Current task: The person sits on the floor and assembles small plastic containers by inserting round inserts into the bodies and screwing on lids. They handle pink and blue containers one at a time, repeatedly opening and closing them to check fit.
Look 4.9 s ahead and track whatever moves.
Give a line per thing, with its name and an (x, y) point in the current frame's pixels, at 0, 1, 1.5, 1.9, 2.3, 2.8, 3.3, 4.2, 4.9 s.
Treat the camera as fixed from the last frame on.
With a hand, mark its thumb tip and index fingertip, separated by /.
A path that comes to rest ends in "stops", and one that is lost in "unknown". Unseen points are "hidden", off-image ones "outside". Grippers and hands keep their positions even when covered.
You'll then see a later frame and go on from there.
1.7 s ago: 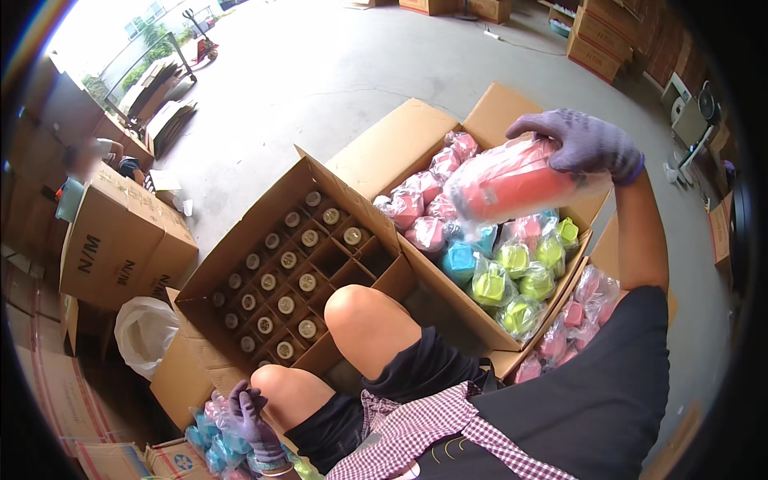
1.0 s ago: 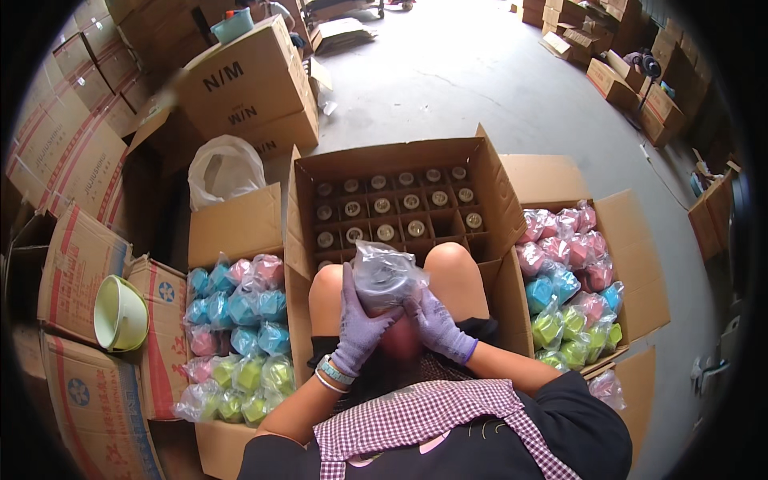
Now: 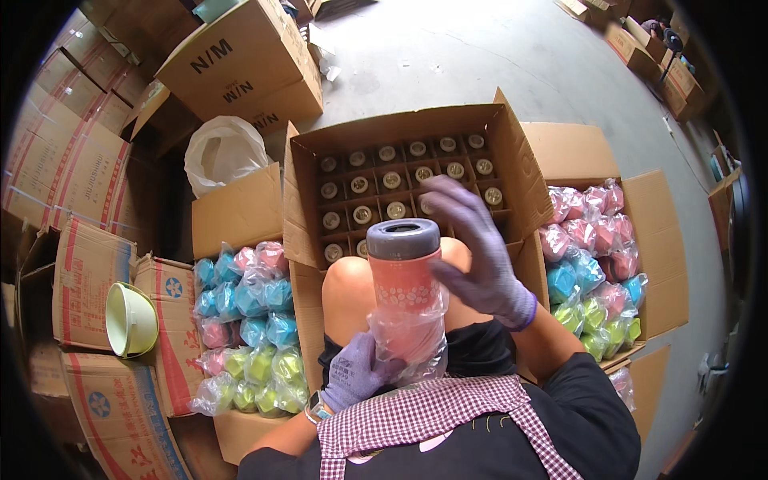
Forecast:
pink thermos body: (407, 300) (389, 303) (398, 294) (395, 300) (390, 289) (390, 289) (390, 289) (390, 289) (396, 297)
grey screw-on thermos base: (403, 238) (377, 233) (385, 215) (381, 227) (318, 202) (294, 222) (245, 205) (338, 196) (381, 232)
silver glass thermos liner: (428, 203) (428, 203) (428, 203) (428, 203) (423, 210) (414, 155) (348, 202) (387, 248) hidden
left hand: (404, 362)/(379, 338) (331, 230)/(368, 209) (359, 295)/(362, 204) (320, 241)/(346, 197) (288, 195)/(303, 185) (305, 210)/(315, 192) (285, 190)/(316, 175) (289, 211)/(308, 187) (366, 259)/(373, 222)
right hand: (418, 274)/(420, 210) (400, 258)/(375, 208) (454, 236)/(420, 179) (419, 241)/(393, 189) (416, 205)/(416, 193) (434, 149)/(424, 100) (425, 280)/(402, 215) (391, 213)/(382, 215) (400, 252)/(381, 214)

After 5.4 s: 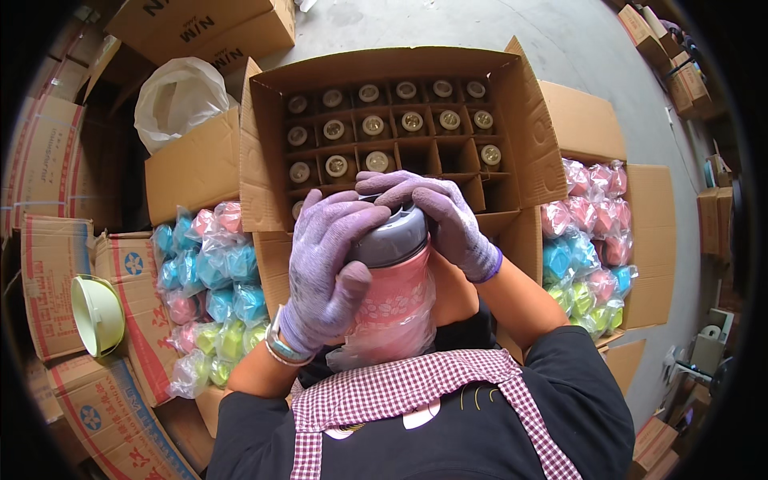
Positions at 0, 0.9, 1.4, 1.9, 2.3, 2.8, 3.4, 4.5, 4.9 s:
pink thermos body: (391, 294) (389, 265) (361, 278) (384, 313) (404, 342) (391, 402) (448, 324) (425, 345) (383, 395)
grey screw-on thermos base: (388, 230) (373, 220) (336, 217) (374, 266) (412, 315) (433, 468) (477, 289) (457, 307) (379, 358)
clear plastic bag: (386, 341) (391, 278) (376, 315) (399, 356) (391, 352) (381, 389) (418, 349) (405, 362) (377, 363)
left hand: (382, 281)/(377, 210) (319, 221)/(341, 181) (316, 216)/(318, 172) (392, 288)/(381, 229) (393, 370)/(380, 286) (374, 430)/(419, 352) (445, 356)/(410, 287) (415, 382)/(383, 312) (315, 391)/(312, 385)
right hand: (420, 190)/(377, 203) (322, 316)/(308, 269) (370, 218)/(365, 202) (354, 405)/(329, 368) (368, 367)/(359, 255) (431, 453)/(368, 430) (437, 306)/(442, 243) (455, 306)/(485, 275) (386, 375)/(414, 332)

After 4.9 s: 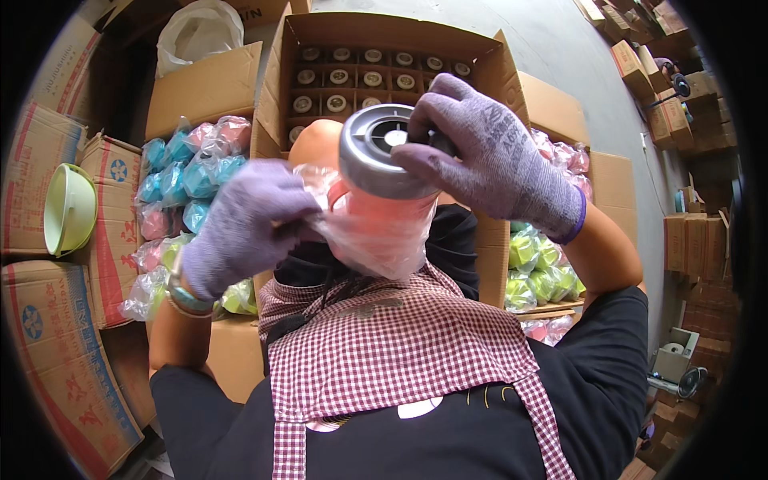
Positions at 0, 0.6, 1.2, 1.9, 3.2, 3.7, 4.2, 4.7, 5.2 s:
pink thermos body: (384, 218) (317, 257) (137, 183) (148, 211) (199, 172) stops
grey screw-on thermos base: (394, 148) (196, 189) (128, 216) hidden hidden hidden hidden hidden hidden
blue thermos body: (196, 216) (196, 216) (196, 216) (196, 216) (196, 216) (208, 217) (157, 197) (448, 111) (394, 163)
grey screw-on thermos base: hidden hidden hidden hidden hidden hidden (115, 232) (386, 46) (374, 108)
clear plastic bag: (366, 234) (319, 255) (162, 184) (162, 222) (177, 218) stops
clear plastic bag: hidden hidden hidden hidden (202, 203) (208, 214) (164, 194) (411, 79) (382, 231)
left hand: (307, 231)/(310, 213) (248, 278)/(250, 268) (138, 230)/(152, 212) (165, 250)/(170, 247) (220, 202)/(216, 204) (218, 211)/(214, 214) (122, 214)/(115, 205) (243, 114)/(232, 76) (379, 209)/(330, 140)
right hand: (402, 154)/(423, 131) (412, 238)/(409, 179) (175, 166)/(174, 115) (128, 211)/(134, 185) (188, 169)/(194, 156) (206, 159)/(212, 154) (216, 147)/(219, 150) (403, 142)/(398, 53) (396, 268)/(409, 204)

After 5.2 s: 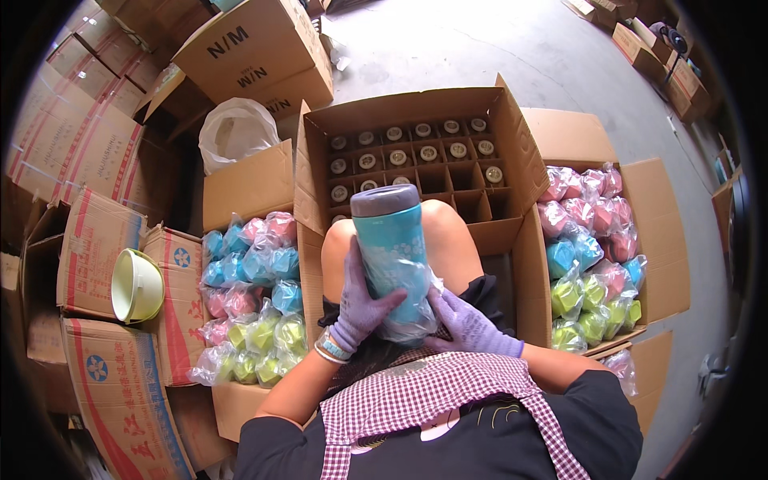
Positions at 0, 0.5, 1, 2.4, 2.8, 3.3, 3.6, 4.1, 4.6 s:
blue thermos body: (394, 258) (386, 227) (385, 213) (394, 236) (401, 249) (389, 246) stops
grey screw-on thermos base: (385, 200) (404, 203) (396, 216) (387, 211) (384, 216) (350, 198) (321, 156) (200, 163) (303, 211)
silver glass thermos liner: (493, 175) (493, 175) (493, 175) (493, 175) (491, 173) (487, 130) (430, 80) (335, 140) (379, 196)
left hand: (405, 291)/(354, 235) (331, 260)/(332, 245) (384, 244)/(385, 187) (353, 263)/(365, 200) (367, 239)/(380, 163) (298, 163)/(339, 165) (322, 158)/(331, 143) (228, 152)/(251, 122) (328, 172)/(347, 175)
right hand: (428, 339)/(430, 282) (371, 221)/(370, 174) (439, 158)/(434, 142) (437, 200)/(412, 154) (484, 175)/(489, 164) (494, 123)/(498, 103) (483, 80)/(488, 63) (401, 210)/(402, 140) (383, 180)/(370, 165)

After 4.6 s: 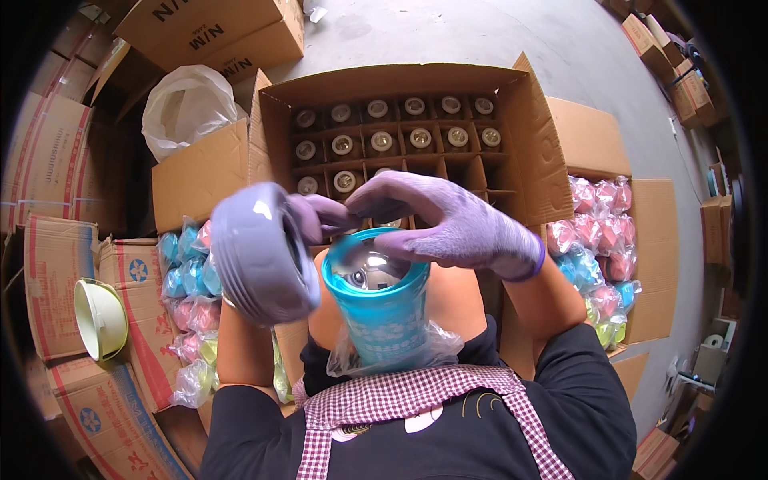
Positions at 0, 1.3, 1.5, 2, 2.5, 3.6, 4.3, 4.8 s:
blue thermos body: (383, 310) (392, 321) (404, 323) (388, 328) (412, 332) (375, 314) (388, 322) (393, 323)
grey screw-on thermos base: (264, 253) (384, 272) (397, 265) (377, 269) (389, 244) (383, 236) (409, 234) (407, 242)
left hand: (295, 234)/(324, 224) (338, 325)/(378, 252) (413, 336)/(396, 243) (309, 256)/(364, 244) (438, 302)/(419, 232) (334, 238)/(332, 224) (341, 240)/(338, 218) (343, 240)/(341, 217)
right hand: (383, 246)/(360, 204) (450, 251)/(383, 243) (422, 211)/(379, 234) (395, 295)/(373, 250) (418, 208)/(390, 221) (400, 403)/(361, 330) (430, 268)/(412, 223) (436, 276)/(418, 228)

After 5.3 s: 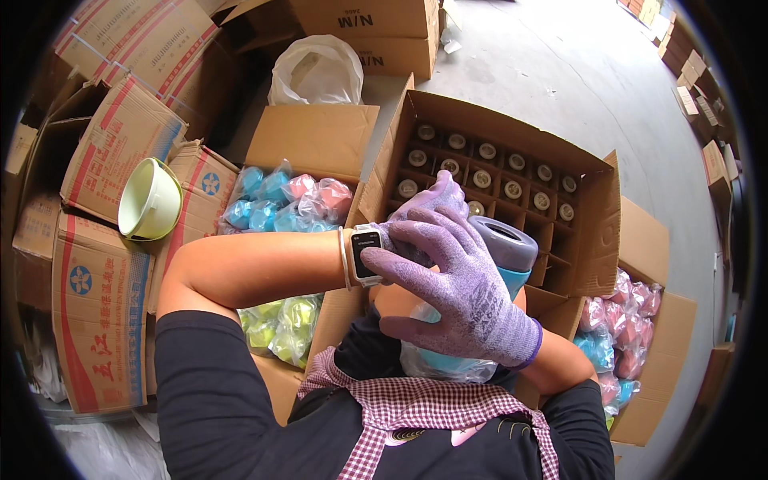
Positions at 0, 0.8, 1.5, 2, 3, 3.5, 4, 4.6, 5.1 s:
blue thermos body: (474, 318) (479, 326) (498, 355) (451, 390) (464, 368) (437, 403) (454, 390) (391, 363) (382, 336)
grey screw-on thermos base: (503, 244) (505, 276) (558, 325) (506, 396) (503, 341) (492, 398) (499, 360) (312, 365) (304, 385)
clear plastic bag: (444, 360) (444, 360) (463, 392) (432, 392) (449, 386) (419, 407) (425, 372) (373, 343) (364, 314)
left hand: (436, 174)/(454, 183) (455, 250)/(467, 232) (492, 376)/(495, 304) (455, 389)/(486, 325) (454, 392)/(459, 316) (415, 424)/(463, 340) (391, 416)/(423, 352) (291, 372)/(300, 366) (336, 350)/(345, 346)
right hand: (394, 319)/(372, 255) (499, 315)/(462, 267) (531, 300)/(523, 275) (486, 393)/(472, 335) (480, 373)/(504, 270) (514, 398)/(501, 377) (499, 352)/(520, 328) (481, 373)/(482, 362) (424, 364)/(410, 359)

